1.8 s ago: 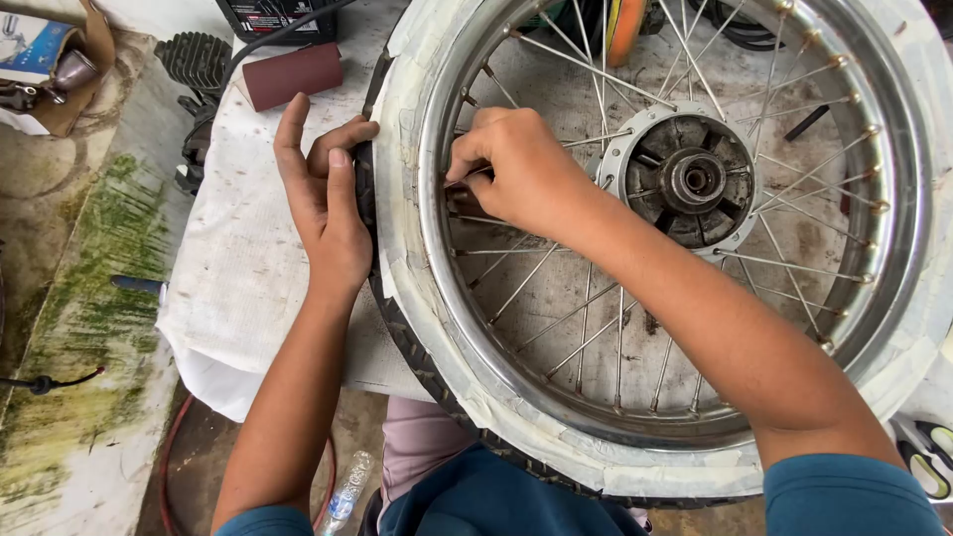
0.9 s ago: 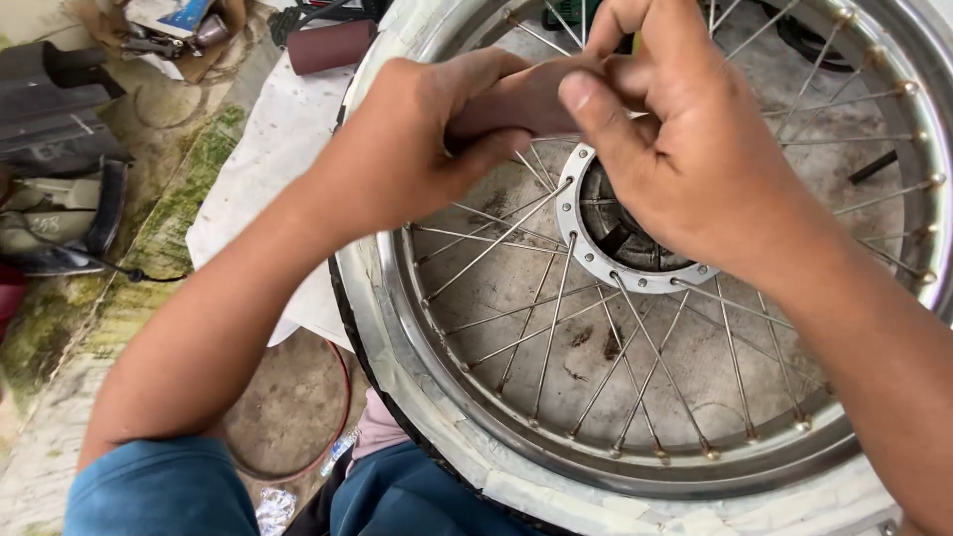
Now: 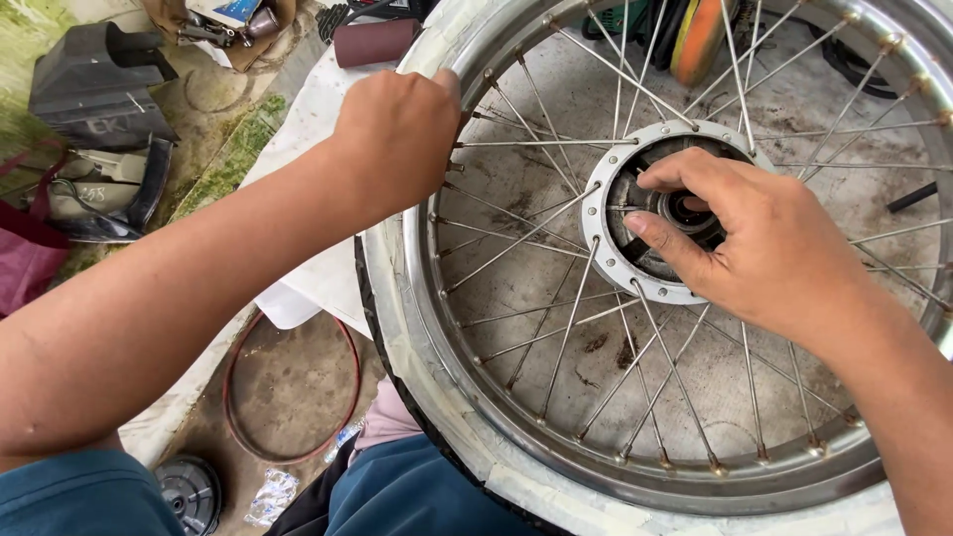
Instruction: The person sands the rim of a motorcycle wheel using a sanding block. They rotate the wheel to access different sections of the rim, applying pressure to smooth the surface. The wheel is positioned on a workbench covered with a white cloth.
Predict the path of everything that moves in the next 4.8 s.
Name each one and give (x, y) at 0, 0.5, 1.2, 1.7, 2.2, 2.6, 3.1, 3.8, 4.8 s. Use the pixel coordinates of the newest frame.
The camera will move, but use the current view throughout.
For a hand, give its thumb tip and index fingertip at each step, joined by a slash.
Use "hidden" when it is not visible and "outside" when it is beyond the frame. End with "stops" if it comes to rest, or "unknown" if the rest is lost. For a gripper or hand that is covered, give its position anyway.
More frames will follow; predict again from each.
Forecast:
folded maroon sandpaper: (448, 89) (427, 179) (427, 186) (425, 172) (424, 191) (430, 161) (477, 61) (559, 149) (745, 194)
left hand: (414, 137)/(424, 116) (416, 145)/(431, 132) (429, 136)/(430, 124) (430, 139)/(414, 125) (415, 138)/(430, 116) (426, 95)/(442, 89) (462, 102)/(455, 71) (531, 109)/(576, 63) (776, 192)/(811, 76)
right hand: (638, 226)/(643, 185) (633, 238)/(639, 207) (626, 256)/(643, 205) (625, 253)/(643, 204) (620, 280)/(642, 204) (621, 287)/(639, 203) (631, 271)/(645, 197) (515, 217)/(549, 105) (786, 210)/(777, 156)

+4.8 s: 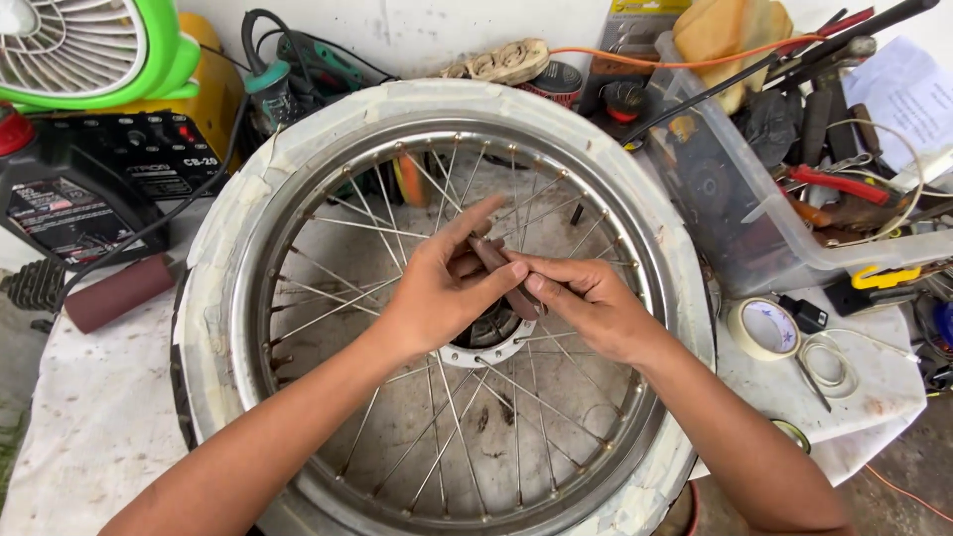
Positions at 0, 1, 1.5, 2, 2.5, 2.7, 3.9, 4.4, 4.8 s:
folded maroon sandpaper: (506, 278) (632, 213) (617, 186) (578, 210) (585, 211) (576, 220) (600, 181) (585, 195) (575, 187)
left hand: (520, 272)/(493, 203) (489, 281)/(501, 244) (467, 274)/(482, 248) (463, 281)/(477, 245) (459, 271)/(470, 233) (459, 271)/(472, 234) (446, 268)/(449, 220) (455, 282)/(462, 229) (446, 279)/(450, 225)
right hand: (531, 277)/(507, 251) (639, 219)/(620, 201) (626, 190)/(603, 174) (584, 221)/(607, 128) (587, 220)/(607, 133) (574, 225)/(614, 140) (560, 192)/(579, 121) (561, 197)/(586, 128) (564, 186)/(586, 119)

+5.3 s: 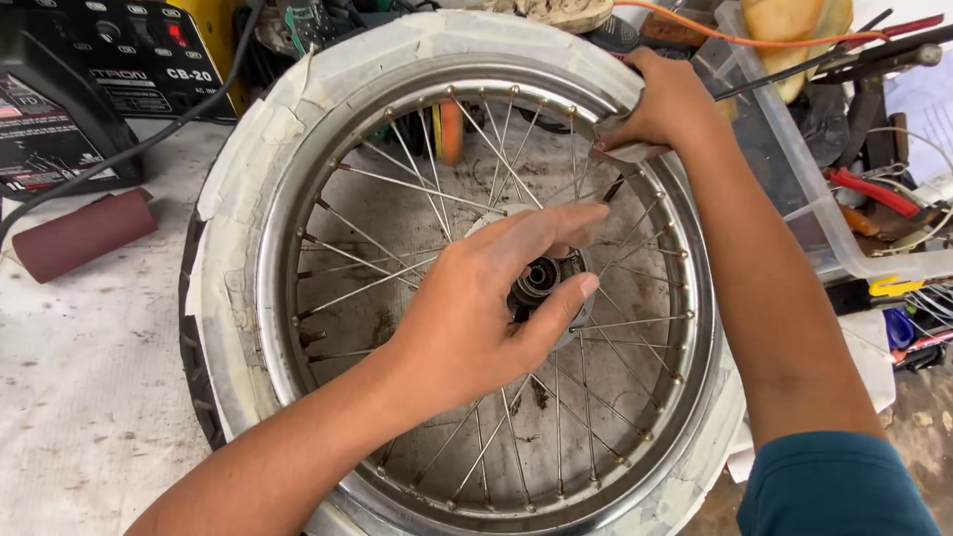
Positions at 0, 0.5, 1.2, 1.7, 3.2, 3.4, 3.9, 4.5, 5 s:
folded maroon sandpaper: (625, 143) (626, 140) (630, 130) (612, 145) (586, 147) (598, 137) (612, 119) (615, 121) (607, 136)
left hand: (589, 281)/(603, 211) (599, 291)/(612, 213) (591, 289)/(600, 207) (588, 286)/(596, 204) (555, 251)/(553, 154) (557, 253)/(553, 154) (558, 258)/(559, 161) (566, 264)/(565, 167) (571, 264)/(572, 164)
right hand: (601, 153)/(622, 71) (600, 151)/(626, 79) (598, 145)/(621, 78) (597, 144)/(625, 74) (556, 134)/(603, 55) (577, 134)/(598, 59) (581, 131)/(590, 59) (579, 133)/(593, 62) (579, 128)/(605, 70)

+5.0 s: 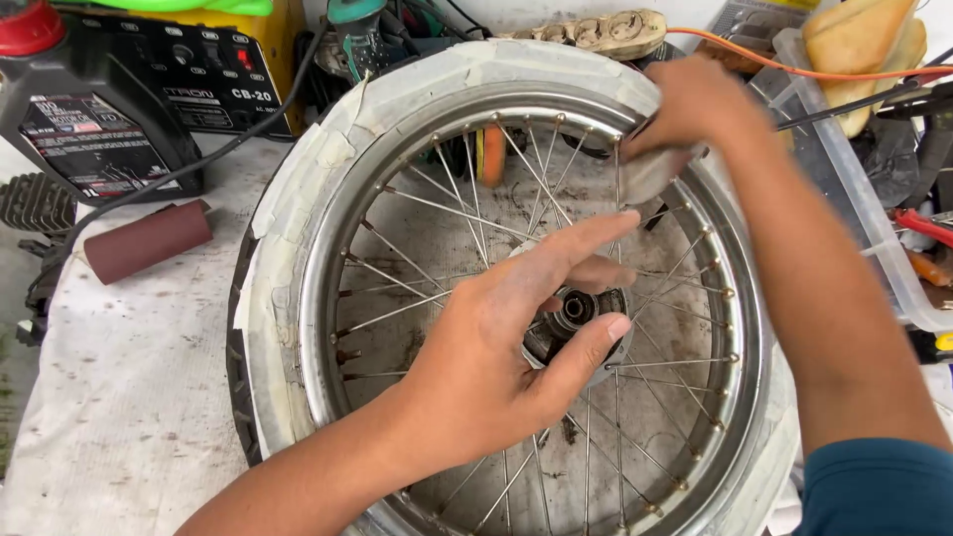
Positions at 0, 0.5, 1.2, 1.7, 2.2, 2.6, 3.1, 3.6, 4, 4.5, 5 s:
folded maroon sandpaper: (652, 167) (669, 139) (605, 149) (609, 150) (620, 139) (626, 110) (604, 120) (594, 151) (570, 148) (590, 148) (599, 118)
left hand: (616, 319)/(622, 218) (517, 191)/(511, 127) (519, 121)/(499, 36) stops
right hand: (623, 157)/(653, 100) (634, 127)/(652, 106) (583, 157)/(587, 32) (591, 153)/(589, 51) (601, 145)/(594, 51) (608, 94)/(611, 80) (596, 109)/(575, 108) (579, 127)/(561, 130) (563, 144)/(561, 15) (566, 135)/(568, 29) (575, 138)/(570, 43)

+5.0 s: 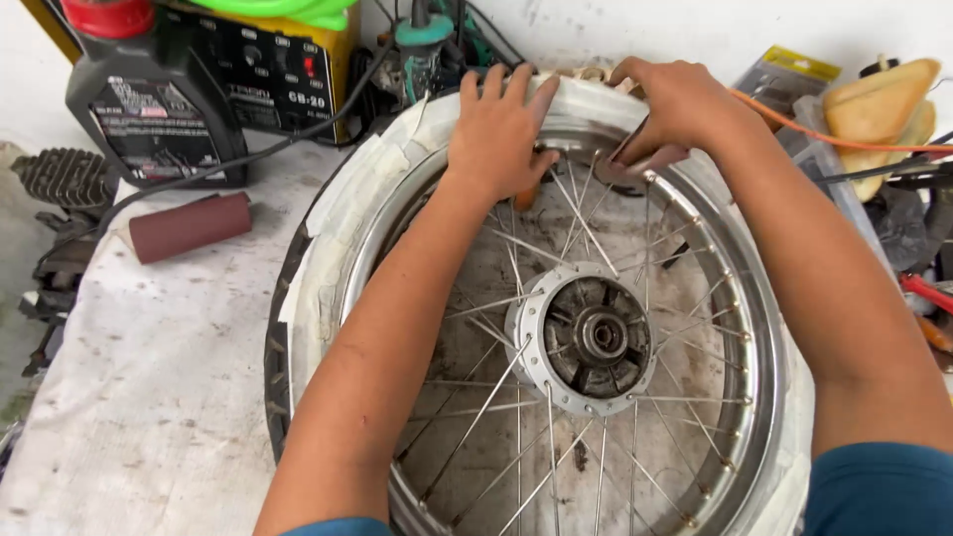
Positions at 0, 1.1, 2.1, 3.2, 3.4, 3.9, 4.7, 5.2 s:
folded maroon sandpaper: (633, 161) (621, 156) (607, 153) (597, 166) (590, 170) (637, 116) (682, 150) (609, 134)
left hand: (557, 156)/(552, 78) (543, 137)/(547, 70) (553, 111)/(541, 43) (548, 121)/(542, 54) (549, 121)/(541, 52) (569, 128)/(554, 64) (701, 160)/(681, 126) (592, 110)/(615, 93)
right hand: (609, 177)/(612, 89) (615, 137)/(604, 131) (588, 150)/(580, 68) (580, 163)/(573, 77) (571, 159)/(575, 72) (627, 89)/(637, 89) (686, 157)/(701, 163) (729, 168)/(714, 182)

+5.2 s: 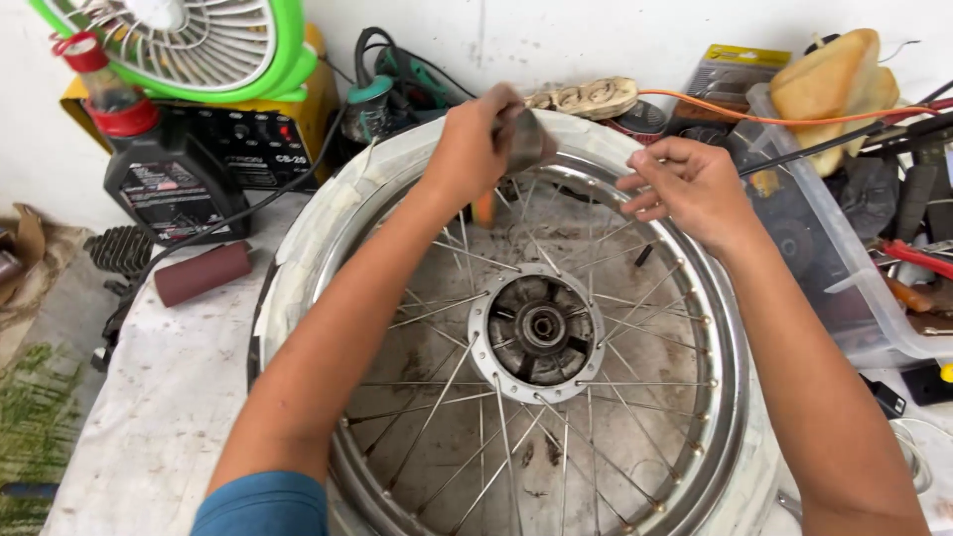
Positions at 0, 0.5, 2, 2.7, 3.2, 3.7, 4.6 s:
folded maroon sandpaper: (524, 141) (537, 143) (549, 148) (543, 142) (559, 135) (537, 148) (525, 165)
left hand: (506, 123)/(520, 106) (509, 136)/(534, 130) (548, 129)/(568, 116) (532, 126)/(549, 117) (532, 139)/(555, 135) (521, 147)/(578, 112) (503, 153)/(554, 95)
right hand: (632, 155)/(628, 169) (674, 188)/(668, 201) (669, 188)/(669, 199) (676, 187)/(697, 182) (671, 191)/(695, 181) (671, 193)/(698, 181) (658, 200)/(694, 179)

